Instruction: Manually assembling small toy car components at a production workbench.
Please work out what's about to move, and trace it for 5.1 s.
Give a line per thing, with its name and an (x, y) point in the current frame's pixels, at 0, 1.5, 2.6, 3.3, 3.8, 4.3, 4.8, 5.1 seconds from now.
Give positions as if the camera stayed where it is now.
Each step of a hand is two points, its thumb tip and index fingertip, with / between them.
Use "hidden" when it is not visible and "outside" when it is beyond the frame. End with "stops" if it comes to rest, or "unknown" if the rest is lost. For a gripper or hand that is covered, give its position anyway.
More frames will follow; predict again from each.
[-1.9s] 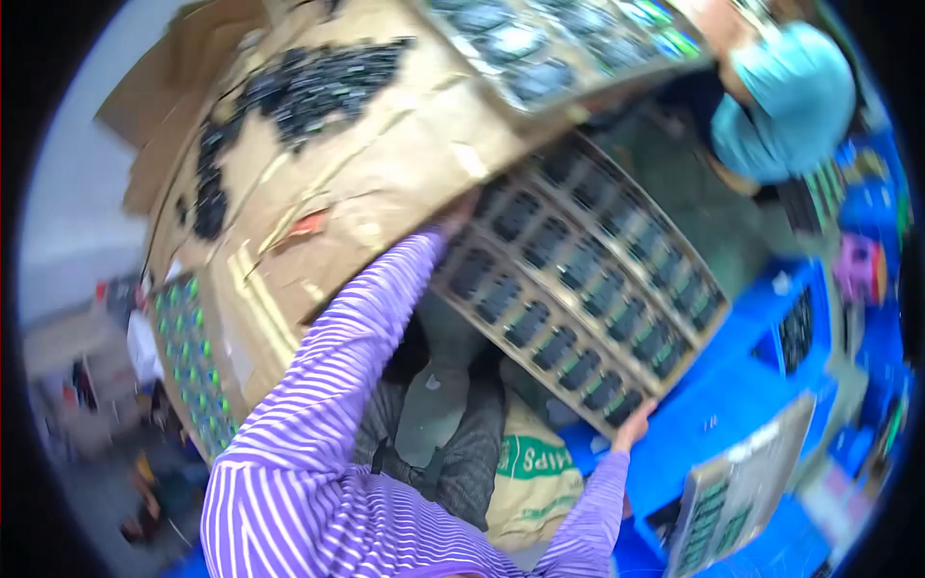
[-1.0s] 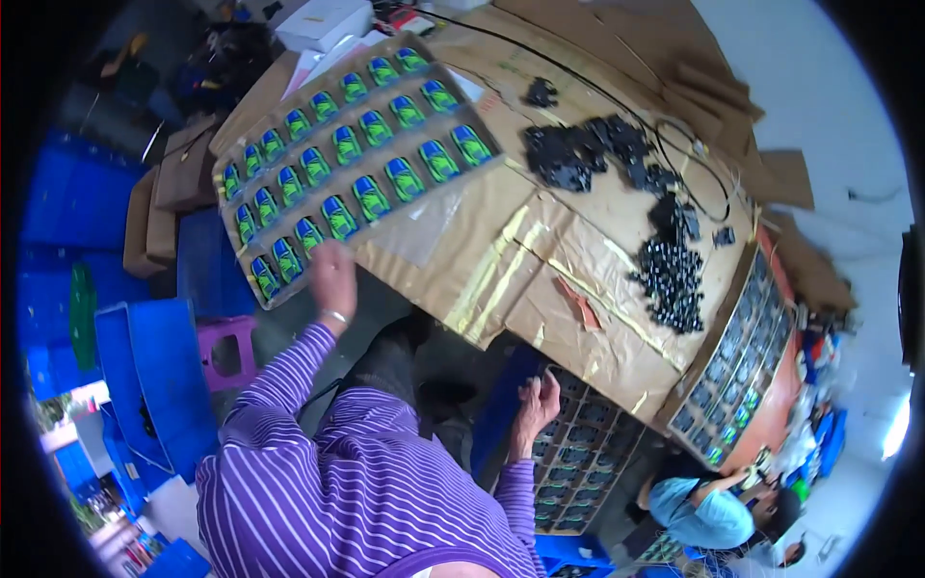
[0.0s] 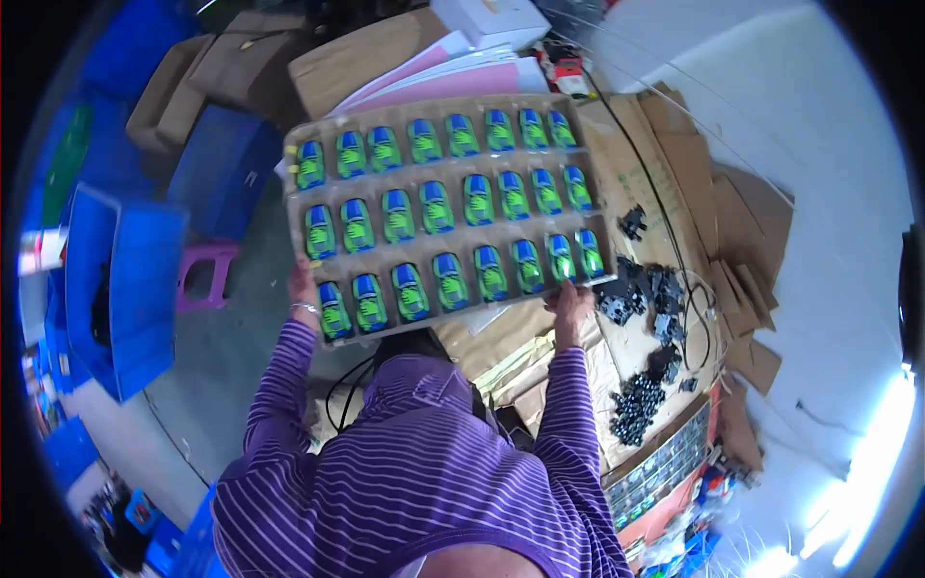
cardboard tray of blue-green car shells: (445, 207) (469, 210) stops
blue-green toy car shell: (309, 163) (313, 175) (562, 386) (598, 396) (610, 402) (613, 408) (614, 423) (616, 425)
black plastic car chassis: hidden (605, 293) (606, 358) stops
axle with black toy wheels: hidden hidden (612, 393) (616, 407) (595, 410) (597, 414) (613, 416) (619, 414)
left hand: (299, 260)/(303, 254) (294, 175)/(310, 165) (574, 373)/(571, 380) (604, 379)/(607, 387) (614, 390)/(613, 398) (614, 398)/(612, 401) (599, 426)/(610, 410) (609, 411)/(613, 411)
right hand: (567, 276)/(562, 286) (617, 293)/(619, 297) (599, 398)/(606, 389) (617, 410)/(622, 405) (601, 421)/(598, 411) (607, 422)/(606, 414) (602, 419)/(631, 414) (609, 423)/(636, 420)

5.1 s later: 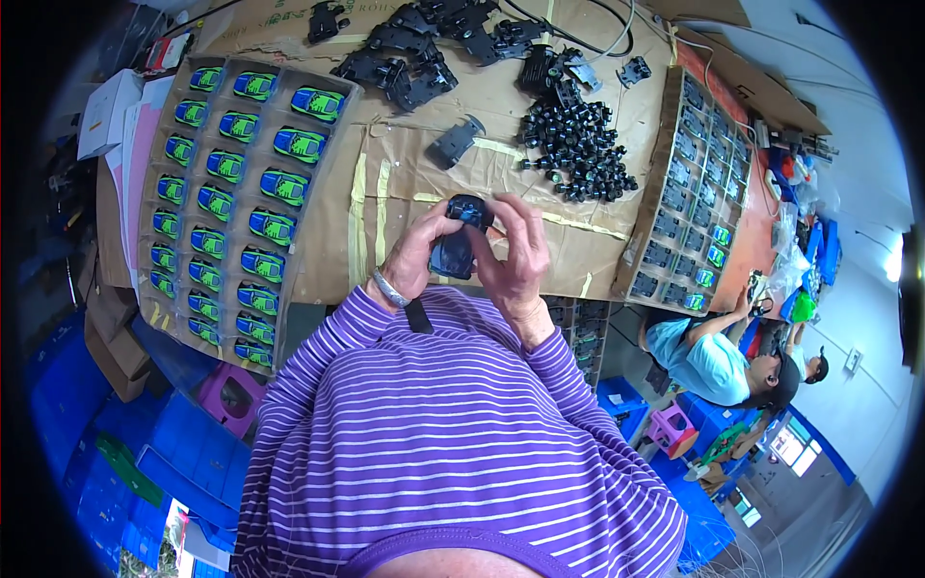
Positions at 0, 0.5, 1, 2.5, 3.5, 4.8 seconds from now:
blue-green toy car shell: (458, 238) (451, 231) (448, 222) (319, 235) (327, 239) (217, 254)
black plastic car chassis: (454, 143) (454, 143) (454, 143) (367, 204) (359, 224) (241, 242)
left hand: (456, 218)/(476, 206) (462, 214)/(456, 211) (451, 203)/(452, 201) (369, 190)/(383, 169) (376, 210)/(382, 185) (313, 229)/(304, 215)
right hand: (476, 228)/(495, 199) (474, 220)/(481, 209) (464, 213)/(474, 215) (399, 233)/(402, 181) (400, 214)/(406, 188) (306, 227)/(290, 208)

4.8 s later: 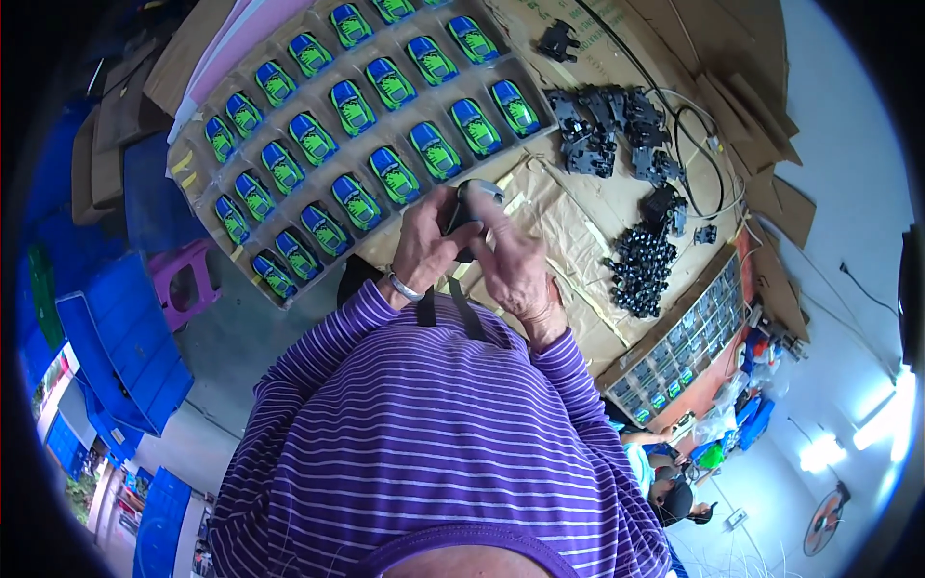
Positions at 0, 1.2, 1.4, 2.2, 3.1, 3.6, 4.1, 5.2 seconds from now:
blue-green toy car shell: (468, 217) (203, 159) (191, 157) hidden (201, 171) stops
blue-green toy car shell: (220, 139) (220, 139) (220, 139) (203, 130) (578, 286) (569, 295) (564, 296) (560, 292)
black plastic car chassis: (470, 214) (200, 158) (189, 156) hidden (201, 171) stops
axle with black toy wheels: hidden hidden hidden hidden (568, 290) (555, 299) (563, 300) (561, 269)
left hand: (474, 225)/(464, 203) (194, 158)/(187, 166) (202, 147)/(186, 151) (185, 125)/(188, 118) (577, 262)/(583, 276) (571, 274)/(573, 279) (567, 275)/(572, 280) (566, 266)/(563, 274)
right hand: (498, 233)/(491, 202) (485, 238)/(483, 231) (484, 251)/(484, 243) (556, 302)/(558, 298) (581, 294)/(574, 287) (571, 299)/(558, 287) (580, 304)/(572, 293) (573, 281)/(580, 275)

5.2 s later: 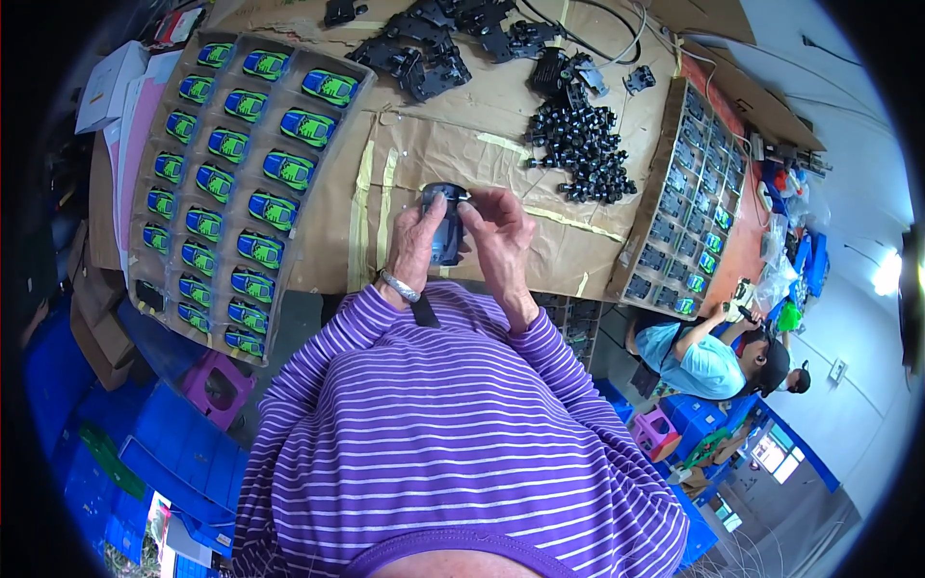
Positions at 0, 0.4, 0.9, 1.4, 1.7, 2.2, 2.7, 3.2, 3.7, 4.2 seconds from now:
blue-green toy car shell: (444, 223) (379, 211) (376, 207) (419, 208) (418, 208) (450, 196) (437, 203) (432, 210) (432, 208) (449, 229)
black plastic car chassis: (435, 77) (433, 76) (489, 129) (493, 156) (490, 158) (471, 196) (445, 200) (433, 205) (433, 203) (449, 226)
axle with black toy wheels: (449, 198) (372, 184) (355, 178) (391, 170) (390, 168) hidden hidden hidden hidden hidden
left hand: (439, 193)/(456, 201) (369, 184)/(387, 192) (348, 176)/(360, 186) (389, 163)/(400, 174) (385, 165)/(399, 174) (392, 166)/(424, 165) (399, 172)/(440, 161) (431, 187)/(451, 179) (437, 194)/(445, 179) (454, 223)/(451, 192)
right hand: (468, 202)/(477, 192) (454, 83)/(479, 67) (482, 146)/(493, 137) (478, 175)/(493, 159) (472, 179)/(488, 157) (436, 220)/(473, 182) (447, 234)/(478, 190) (434, 239)/(459, 194) (444, 232)/(466, 197) (453, 211)/(463, 208)

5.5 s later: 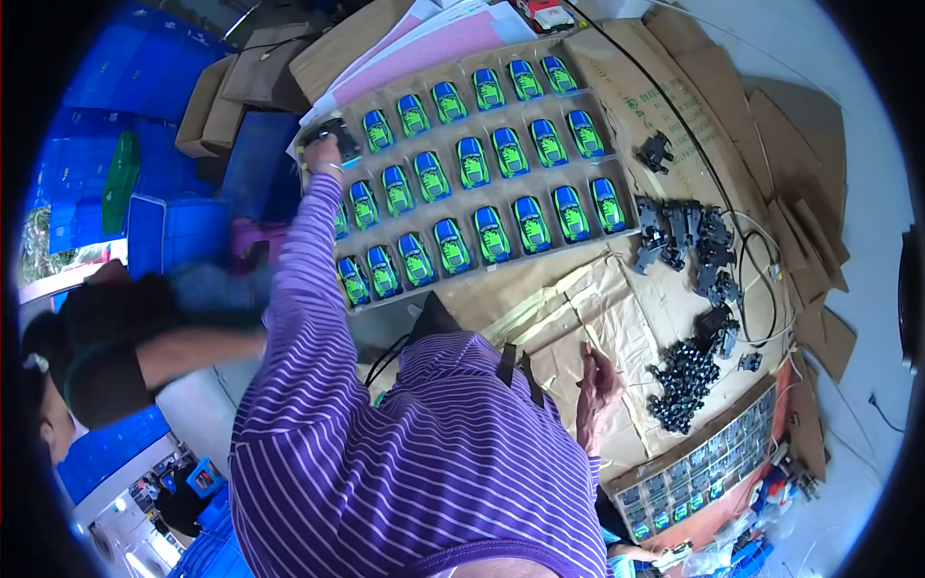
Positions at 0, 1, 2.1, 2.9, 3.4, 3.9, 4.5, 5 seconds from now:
blue-green toy car shell: (341, 142) hidden (362, 148) stops
blue-green toy car shell: (377, 129) (384, 143) (619, 384) (631, 395) (631, 381) (634, 383) (620, 407) (629, 399)
black plastic car chassis: (341, 140) hidden (362, 148) stops
axle with black toy wheels: hidden hidden (606, 392) (602, 382) (619, 380) (640, 390) (629, 394) (626, 386)
left hand: (319, 135)/(314, 140) (360, 103)/(361, 80) (612, 363)/(613, 372) (617, 364)/(619, 371) (619, 361)/(627, 363) (620, 381)/(627, 364) (617, 402)/(634, 390) (631, 397)/(628, 386)
right hand: (589, 361)/(588, 350) (583, 378)/(588, 373) (615, 398)/(613, 390) (611, 392)/(605, 374) (627, 390)/(630, 377) (633, 396)/(657, 389) (621, 395)/(651, 389) (624, 401)/(639, 398)

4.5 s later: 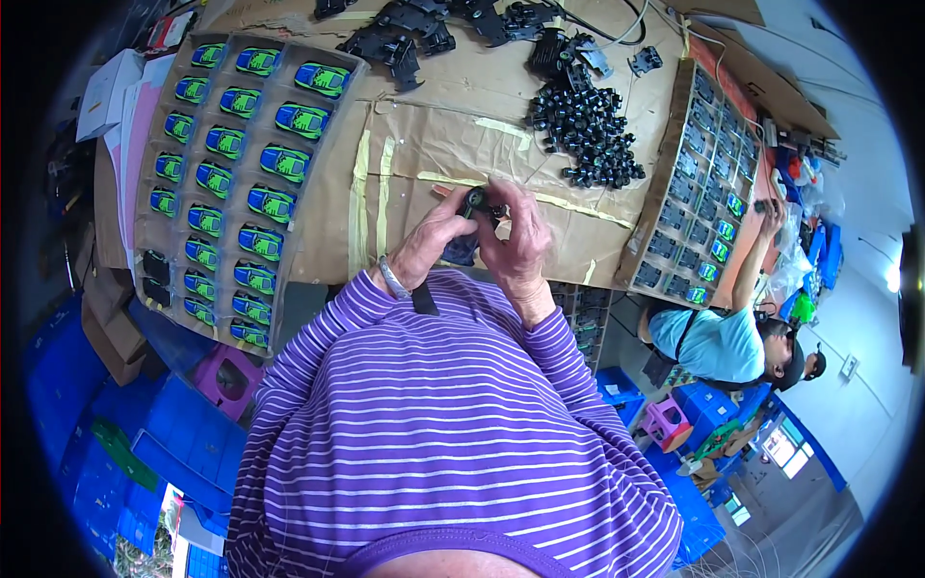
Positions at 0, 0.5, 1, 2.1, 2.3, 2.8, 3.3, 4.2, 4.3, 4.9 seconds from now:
blue-green toy car shell: (464, 231) (474, 213) (468, 204) (380, 194) (386, 194) (396, 188) (430, 186) (478, 200) (478, 199) (396, 192)
black plastic car chassis: (403, 69) (403, 69) (403, 69) (485, 126) (492, 116) (486, 109) (416, 183) (459, 197) (460, 197) (369, 194)
axle with black toy wheels: (484, 204) (480, 197) (471, 194) (379, 170) (384, 170) (390, 165) hidden hidden hidden hidden
left hand: (474, 224)/(494, 193) (488, 204)/(484, 195) (473, 202)/(463, 190) (377, 164)/(389, 174) (383, 166)/(395, 173) (393, 162)/(406, 165) (416, 171)/(439, 157) (478, 220)/(467, 185) (478, 218)/(467, 184) (396, 187)/(403, 177)
right hand: (484, 211)/(497, 178) (493, 213)/(509, 195) (484, 205)/(487, 192) (513, 122)/(499, 103) (509, 132)/(493, 105) (477, 137)/(506, 112) (433, 224)/(455, 171) (480, 208)/(474, 193) (481, 206)/(475, 192) (439, 233)/(424, 225)

